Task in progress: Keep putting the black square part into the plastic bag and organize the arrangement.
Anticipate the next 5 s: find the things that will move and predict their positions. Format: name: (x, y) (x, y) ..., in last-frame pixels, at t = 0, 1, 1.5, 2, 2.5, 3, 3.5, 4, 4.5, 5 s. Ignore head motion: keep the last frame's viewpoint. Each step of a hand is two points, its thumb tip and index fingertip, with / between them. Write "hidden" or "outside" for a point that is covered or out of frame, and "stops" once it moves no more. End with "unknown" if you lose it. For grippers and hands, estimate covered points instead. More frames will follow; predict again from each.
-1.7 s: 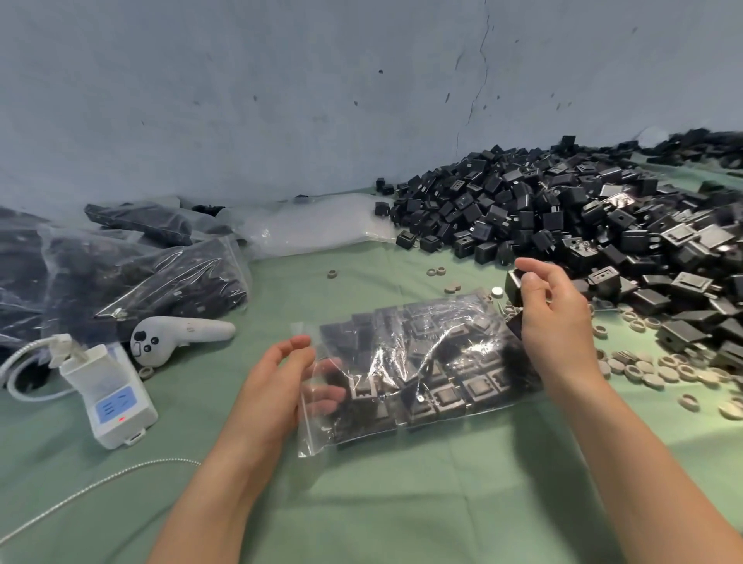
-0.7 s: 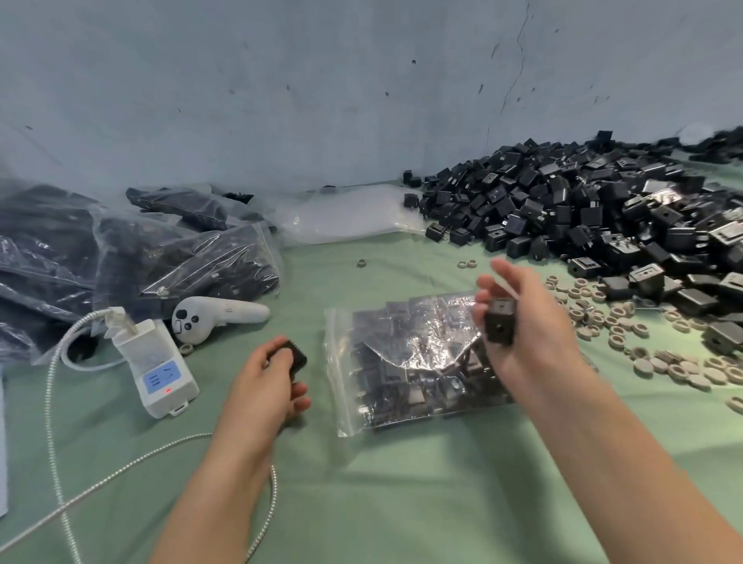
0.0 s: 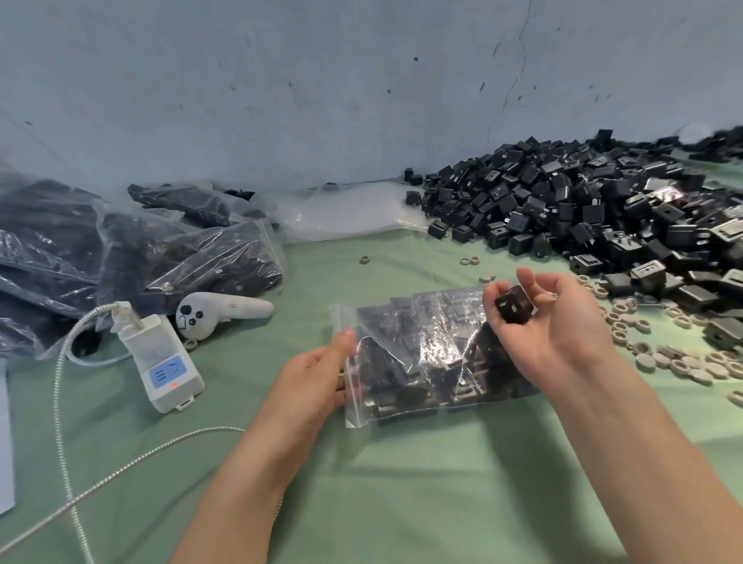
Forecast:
clear zip bag full of black parts: (439, 355) (451, 353) (494, 340) (494, 340) (455, 355) (461, 353) (476, 344) (497, 342) (483, 336) (441, 344)
black square part: (514, 305) (489, 290) (392, 304) (317, 367) (384, 376) hidden hidden hidden hidden hidden
left hand: (353, 336)/(373, 355) (362, 338)/(365, 348) (363, 306)/(385, 305) (296, 350)/(308, 356) (350, 334)/(370, 362) (357, 341)/(361, 356) (368, 348)/(382, 351) (370, 345)/(385, 350) (354, 336)/(348, 359) (332, 291)/(335, 325)
right hand: (523, 274)/(514, 267) (461, 283)/(465, 263) (369, 315)/(373, 281) (467, 300)/(460, 256) (507, 314)/(486, 286) (476, 325)/(460, 307) (419, 352)/(409, 320) (401, 360)/(390, 330) (370, 345)/(359, 347) (386, 278)/(383, 297)

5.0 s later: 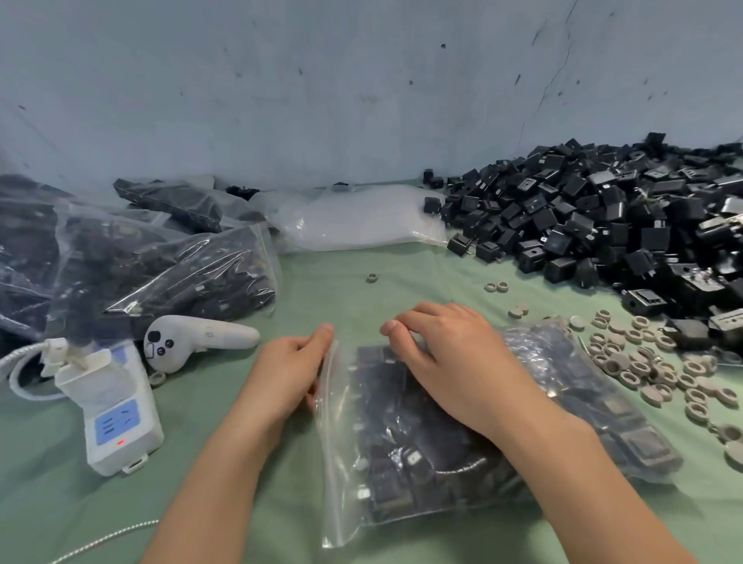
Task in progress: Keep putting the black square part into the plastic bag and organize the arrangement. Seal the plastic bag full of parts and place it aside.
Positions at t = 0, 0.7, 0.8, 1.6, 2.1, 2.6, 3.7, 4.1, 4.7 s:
clear zip bag full of black parts: (464, 433) (462, 433) (466, 436) (470, 436) (467, 443) (445, 443) (439, 459) stops
left hand: (329, 324)/(330, 367) (334, 332)/(320, 376) (337, 340)/(326, 379) (337, 364)/(327, 396) (340, 362)/(328, 397) (334, 374)/(319, 403) (328, 386)/(329, 427) (335, 377)/(330, 425) (337, 379)/(323, 417)
right hand: (395, 321)/(389, 339) (395, 327)/(385, 336) (396, 327)/(386, 336) (396, 328)/(382, 327) (395, 324)/(379, 316) (320, 349)/(348, 359) (319, 338)/(338, 343) stops

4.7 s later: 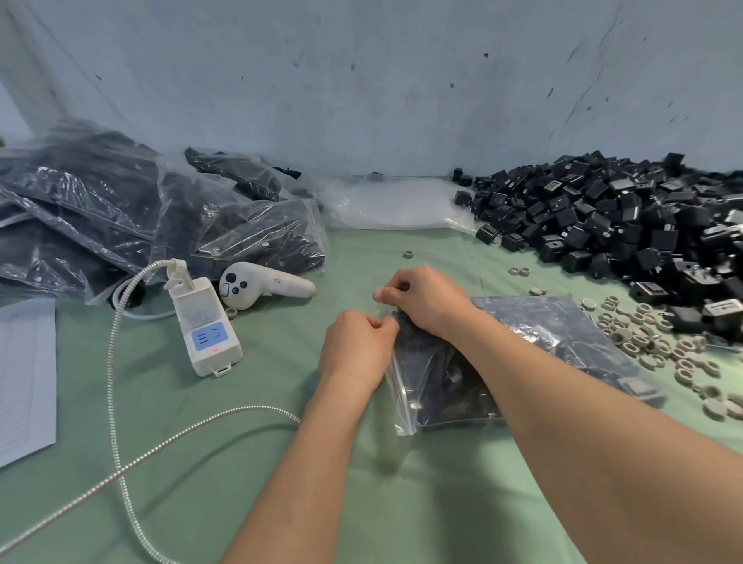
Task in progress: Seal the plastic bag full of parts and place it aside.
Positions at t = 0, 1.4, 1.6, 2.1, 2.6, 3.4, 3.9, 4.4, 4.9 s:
clear zip bag full of black parts: (478, 374) (477, 374) (507, 354) (513, 373) (514, 389) stops
left hand: (386, 322)/(376, 347) (388, 362)/(388, 401) (388, 386)/(385, 430) (381, 406)/(385, 456) (400, 446)/(406, 496) (421, 446)/(414, 504) (422, 452)/(413, 506) (429, 440)/(414, 506) (427, 446)/(424, 488)
right hand: (370, 289)/(389, 299) (370, 290)/(390, 300) (394, 252)/(389, 254) (453, 425)/(436, 459) (424, 491)/(401, 527) (423, 487)/(403, 520) (424, 496)/(403, 534) (426, 484)/(407, 524) (420, 479)/(405, 512)

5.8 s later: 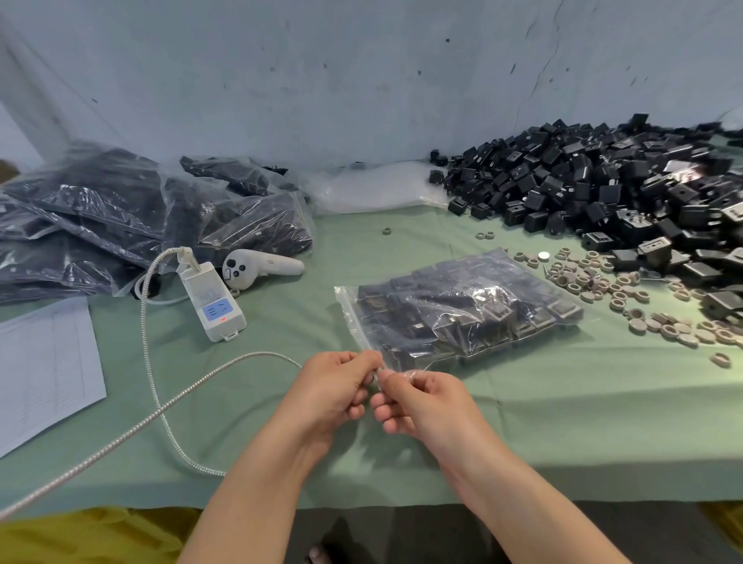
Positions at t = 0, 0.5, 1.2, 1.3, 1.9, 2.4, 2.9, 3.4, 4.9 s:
left hand: (381, 359)/(370, 376) (375, 350)/(364, 367) (356, 322)/(338, 333) (354, 316)/(338, 328) (368, 355)/(356, 377) (368, 366)/(357, 379) (376, 345)/(370, 371) (369, 350)/(375, 374) (381, 362)/(378, 380)
right hand: (377, 370)/(367, 395) (369, 366)/(354, 391) (371, 370)/(355, 382) (371, 370)/(356, 383) (372, 380)/(357, 395) (371, 386)/(351, 402) (364, 372)/(352, 393) (363, 361)/(359, 421) (386, 365)/(393, 380)

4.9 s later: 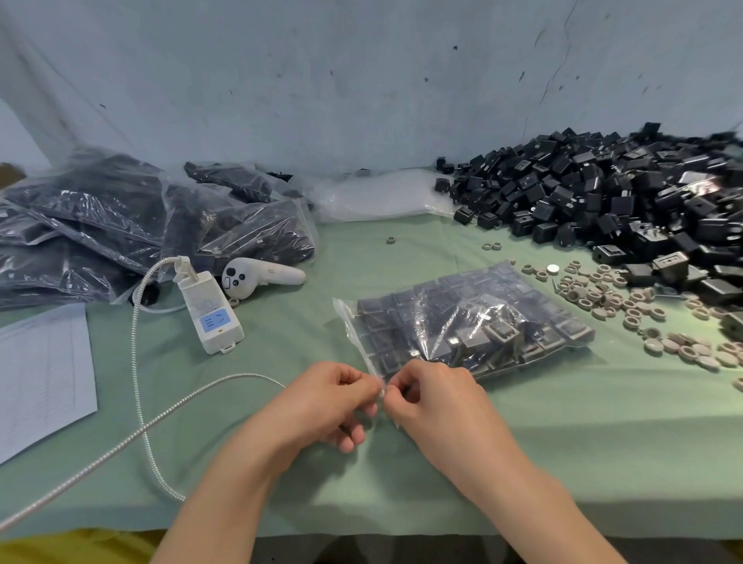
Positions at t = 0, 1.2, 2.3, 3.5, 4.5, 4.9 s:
left hand: (382, 380)/(379, 400) (363, 371)/(368, 390) (351, 334)/(356, 368) (370, 360)/(366, 374) (347, 313)/(339, 335) (366, 375)/(362, 399)
right hand: (387, 385)/(394, 400) (378, 386)/(391, 392) (362, 385)/(375, 382) (376, 399)/(383, 404) (369, 392)/(380, 397) (369, 385)/(385, 392)

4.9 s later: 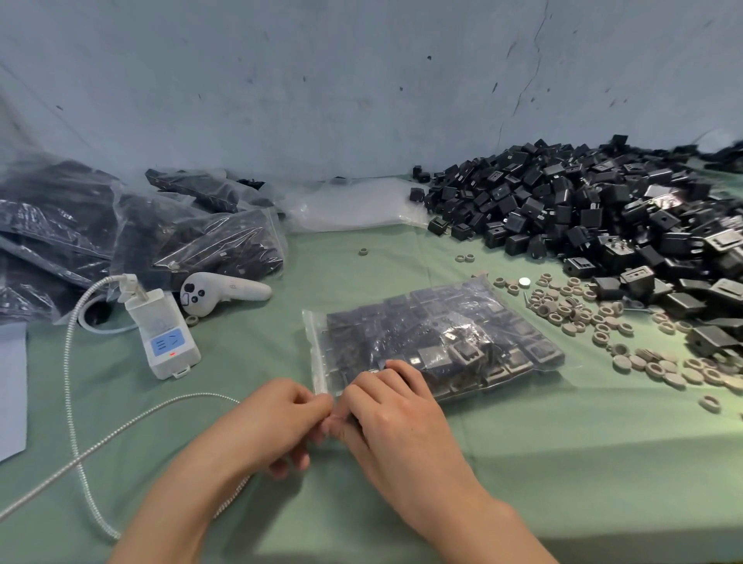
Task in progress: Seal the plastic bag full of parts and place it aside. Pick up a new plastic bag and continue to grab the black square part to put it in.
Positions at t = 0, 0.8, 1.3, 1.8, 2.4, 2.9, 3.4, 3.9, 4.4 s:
clear zip bag full of black parts: (432, 343) (427, 347) (416, 361) (431, 356) (302, 188) (182, 187) stops
empty clear zip bag: hidden hidden hidden hidden hidden hidden (359, 194) (361, 196) (404, 172)
left hand: (328, 401)/(321, 429) (309, 331)/(303, 354) (326, 330)/(328, 366) (382, 329)/(396, 341) (264, 152)/(267, 152) (231, 214)/(230, 214) (395, 221)/(393, 203) (380, 216)/(378, 212) (365, 149)/(358, 158)
right hand: (327, 415)/(346, 421) (319, 423)/(339, 431) (437, 325)/(432, 302) (464, 320)/(467, 300) (432, 278)/(453, 258) (424, 280)/(422, 272) (469, 282)/(463, 266) (470, 285)/(469, 268) (488, 297)/(480, 282)

